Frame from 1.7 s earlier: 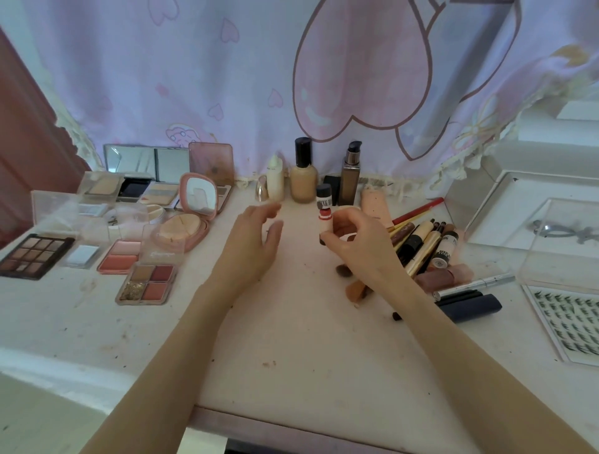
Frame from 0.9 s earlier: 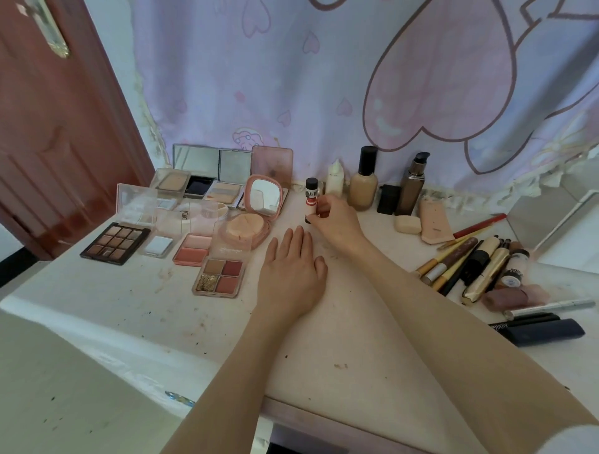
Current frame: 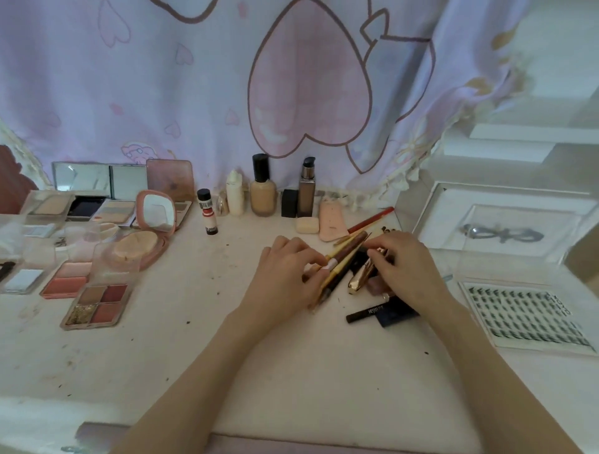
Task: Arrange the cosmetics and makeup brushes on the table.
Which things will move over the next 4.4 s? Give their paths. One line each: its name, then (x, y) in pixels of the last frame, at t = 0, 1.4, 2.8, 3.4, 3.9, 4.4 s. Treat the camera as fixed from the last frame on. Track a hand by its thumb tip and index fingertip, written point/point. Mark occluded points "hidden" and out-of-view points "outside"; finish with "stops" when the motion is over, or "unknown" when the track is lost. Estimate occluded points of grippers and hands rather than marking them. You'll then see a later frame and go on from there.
slim reddish-brown lip gloss with silver cap: (345, 251) (330, 227) (330, 233) (330, 237) (337, 214) (238, 188)
left hand: (328, 262)/(330, 254) (319, 209)/(337, 201) (318, 206)/(318, 209) (304, 209)/(306, 192) (270, 236)/(274, 224) (236, 265)/(234, 238)
right hand: (369, 250)/(361, 247) (347, 252)/(330, 256) (348, 256)/(336, 255) (347, 261)/(336, 260) (335, 242)/(324, 240) (238, 209)/(232, 212)

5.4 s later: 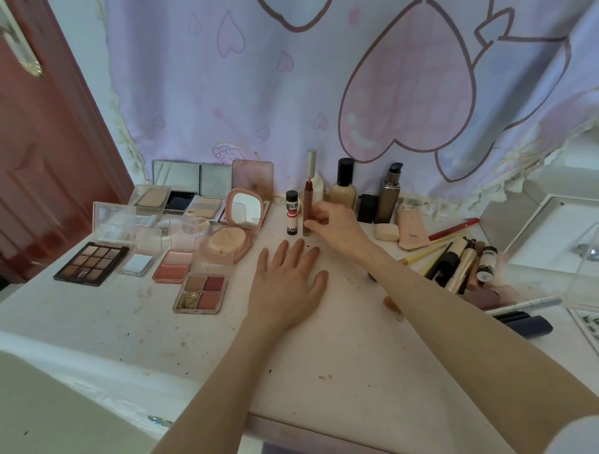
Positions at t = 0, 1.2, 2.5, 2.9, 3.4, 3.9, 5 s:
beige concealer tube with black cap: hidden (458, 253) (490, 243) (492, 241) (479, 247) (475, 237) (458, 235)
left hand: (322, 267)/(317, 240) (454, 253)/(442, 238) (454, 215)/(456, 235) (467, 240)/(466, 239) (452, 236)/(463, 236) (451, 226)/(459, 214) (417, 237)/(413, 208)
right hand: (306, 221)/(303, 217) (463, 265)/(457, 247) (495, 245)/(486, 236) (514, 237)/(493, 247) (493, 245)/(478, 247) (485, 253)/(480, 244) (453, 255)/(448, 242)

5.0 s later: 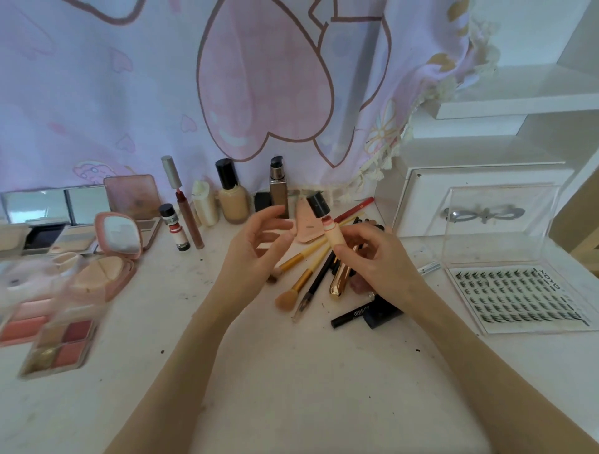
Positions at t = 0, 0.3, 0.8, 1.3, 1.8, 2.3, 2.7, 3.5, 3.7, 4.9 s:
beige concealer tube with black cap: (328, 224) (288, 211) (219, 221) (214, 221) stops
pale lip tint tube with black cap and red band: hidden (376, 241) (376, 241) (376, 241) (376, 241) (376, 241) (374, 244) (337, 243) (335, 249) (333, 251)
left hand: (293, 233)/(288, 203) (205, 279)/(201, 255) (204, 281)/(194, 250) (205, 280)/(195, 250) (207, 281)/(204, 255) (321, 270)/(322, 241) (337, 268)/(340, 243) (327, 252)/(321, 230) stops
right hand: (333, 243)/(328, 230) (288, 234)/(283, 222) (217, 232)/(219, 229) (214, 234)/(215, 221) (260, 233)/(259, 215) (367, 252)/(368, 225) (362, 252)/(364, 220) (358, 226)/(334, 243) (353, 240)/(343, 248) (353, 247)/(345, 248)

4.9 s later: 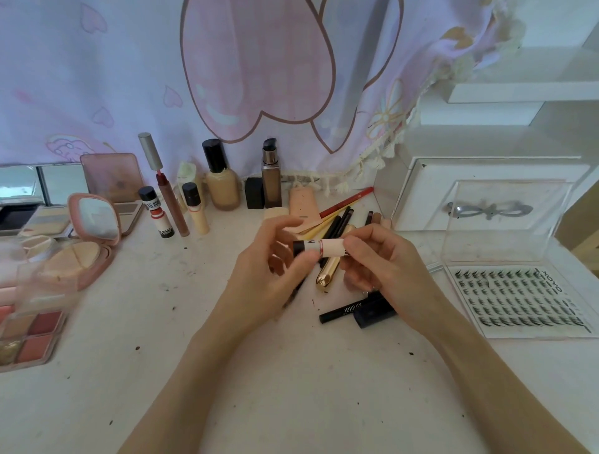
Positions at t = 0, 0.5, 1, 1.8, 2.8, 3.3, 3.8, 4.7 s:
pale lip tint tube with black cap and red band: (325, 247) (313, 246) (312, 248) (310, 253) (215, 206) stops
left hand: (318, 246)/(314, 227) (299, 232)/(303, 221) (286, 227)/(293, 202) (284, 228)/(282, 190) (203, 272)/(201, 239) (204, 271)/(201, 238) (200, 273)/(206, 256) (366, 276)/(363, 249)
right hand: (346, 242)/(337, 243) (327, 260)/(317, 239) (322, 263)/(315, 246) (314, 270)/(307, 255) (216, 216)/(219, 208) (215, 221)/(218, 209) (277, 219)/(274, 211) (379, 259)/(373, 256)

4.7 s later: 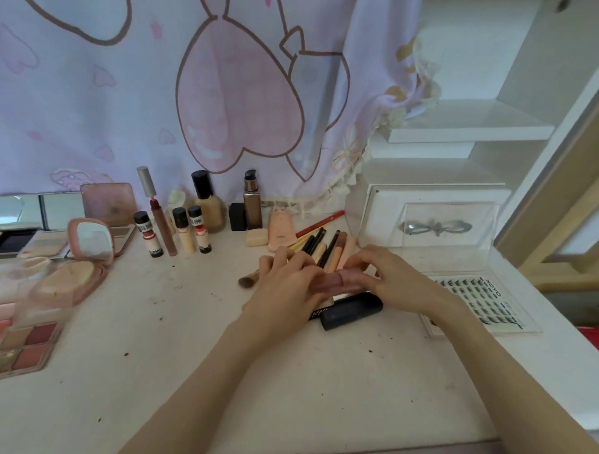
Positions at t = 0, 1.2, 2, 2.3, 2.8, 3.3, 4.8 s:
chunky mauve lip gloss with pink cap: (337, 281) (232, 260) (249, 257) (250, 257) (249, 258) (249, 252) (250, 257)
left hand: (332, 285)/(330, 262) (214, 239)/(231, 266) (254, 257)/(252, 251) (254, 260)/(252, 252) (249, 256)/(251, 255) (249, 253)/(250, 258) (250, 260)/(245, 249)
right hand: (343, 270)/(339, 268) (226, 254)/(236, 257) (264, 236)/(266, 247) (265, 235)/(265, 248) (266, 239)/(263, 247) (271, 231)/(263, 232) (268, 240)/(263, 258)

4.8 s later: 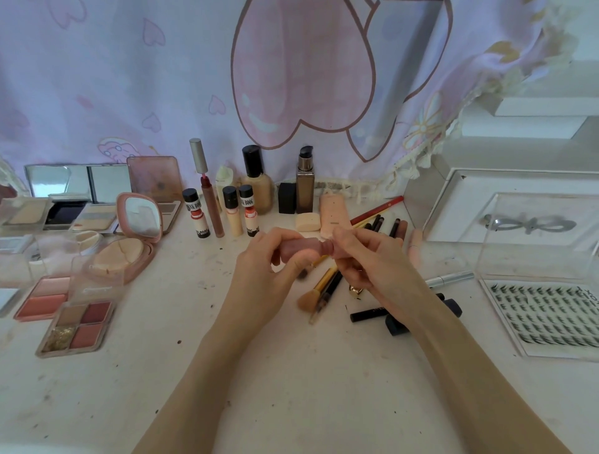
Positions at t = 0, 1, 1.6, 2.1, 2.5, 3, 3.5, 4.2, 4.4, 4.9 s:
chunky mauve lip gloss with pink cap: (314, 248) (293, 221) (297, 216) (269, 211) stops
slim pale pink lipstick tube: (415, 250) (415, 250) (415, 250) (415, 250) (415, 250) (414, 247) (414, 244) (304, 264) (298, 268) (299, 277)
left hand: (315, 253)/(306, 238) (290, 240)/(295, 226) (273, 251)/(275, 235) (257, 266)/(257, 235) (258, 267)/(258, 235) (259, 268)/(268, 252) (262, 268)/(271, 262) (282, 268)/(294, 247) (282, 260)/(289, 263) (275, 259)/(282, 266)
right hand: (333, 229)/(323, 249) (328, 236)/(321, 224) (290, 231)/(289, 224) (268, 223)/(268, 215) (269, 226)/(271, 216) (381, 234)/(381, 231) (406, 233)/(420, 242) (302, 262)/(293, 261) (287, 272)/(284, 280) (286, 274)/(285, 286)

